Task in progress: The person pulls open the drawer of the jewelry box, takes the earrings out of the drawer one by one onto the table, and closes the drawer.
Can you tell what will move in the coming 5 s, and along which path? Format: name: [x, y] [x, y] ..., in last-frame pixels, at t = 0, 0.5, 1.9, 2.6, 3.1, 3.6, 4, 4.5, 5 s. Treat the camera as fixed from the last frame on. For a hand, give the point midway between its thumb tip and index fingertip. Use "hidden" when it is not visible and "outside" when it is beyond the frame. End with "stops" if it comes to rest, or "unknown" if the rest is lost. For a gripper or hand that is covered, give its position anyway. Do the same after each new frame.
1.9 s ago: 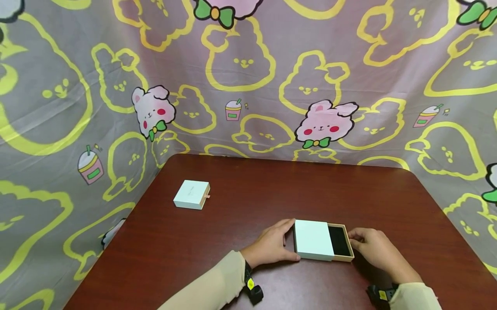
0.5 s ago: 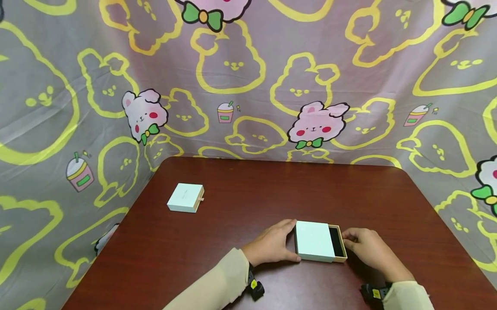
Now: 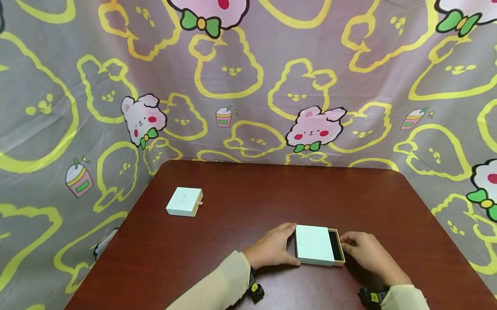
left hand: [299, 243] [299, 243] [304, 246] [307, 246] [310, 246] [311, 246] [310, 246] [308, 244] [298, 239]

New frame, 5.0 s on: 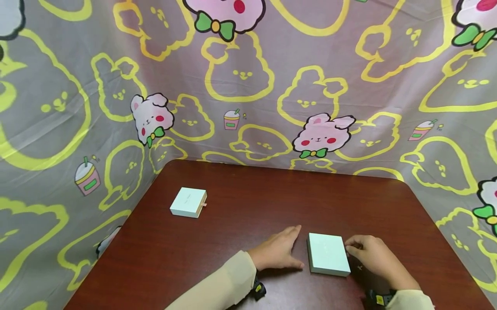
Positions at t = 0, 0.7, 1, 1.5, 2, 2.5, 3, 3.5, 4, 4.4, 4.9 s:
left hand: [303, 246] [281, 234] [273, 230] [244, 219] [224, 215] [216, 215] [207, 209] [200, 205] [191, 200] [186, 196] [184, 194]
right hand: [345, 248] [338, 239] [333, 238] [321, 236] [313, 234] [304, 231] [294, 235] [282, 236] [275, 234] [267, 234] [259, 231]

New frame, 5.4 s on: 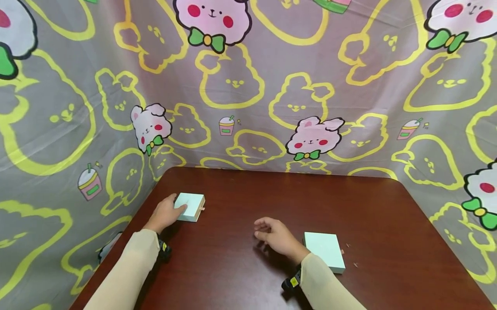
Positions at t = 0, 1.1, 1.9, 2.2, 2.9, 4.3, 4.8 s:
smaller mint jewelry box with drawer: [189, 207] [196, 212] [205, 217] [210, 219] [215, 223] [223, 228] [225, 231]
left hand: [180, 200] [189, 205] [197, 210] [201, 212] [206, 216] [214, 223] [216, 226]
right hand: [254, 230] [245, 230] [240, 231] [239, 230] [236, 227] [237, 229] [239, 231]

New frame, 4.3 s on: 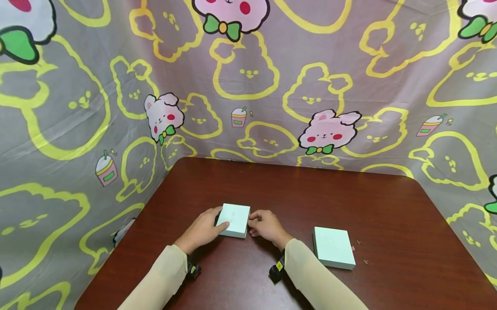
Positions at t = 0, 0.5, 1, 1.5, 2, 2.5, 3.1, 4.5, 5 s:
smaller mint jewelry box with drawer: [233, 220] [235, 223] [236, 226] [238, 230] [240, 233] stops
left hand: [224, 215] [226, 217] [227, 221] [229, 224] [231, 227] stops
right hand: [247, 222] [249, 224] [250, 227] [253, 231] [255, 235] [255, 235] [255, 236] [258, 237] [260, 237]

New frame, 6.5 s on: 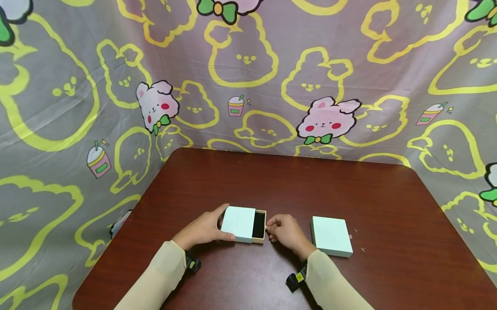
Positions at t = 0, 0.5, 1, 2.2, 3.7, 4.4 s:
right hand: [266, 228] [269, 228] [270, 229] [276, 230] [275, 228] [277, 213]

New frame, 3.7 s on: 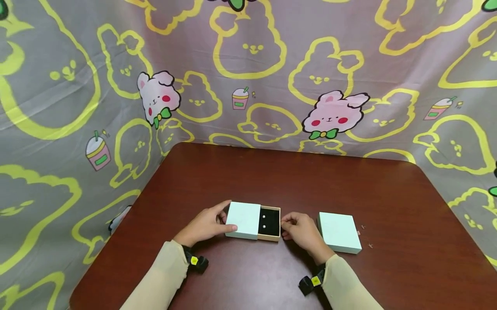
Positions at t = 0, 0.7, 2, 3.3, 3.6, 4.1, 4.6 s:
right hand: [281, 224] [284, 209] [269, 209] [261, 216] stops

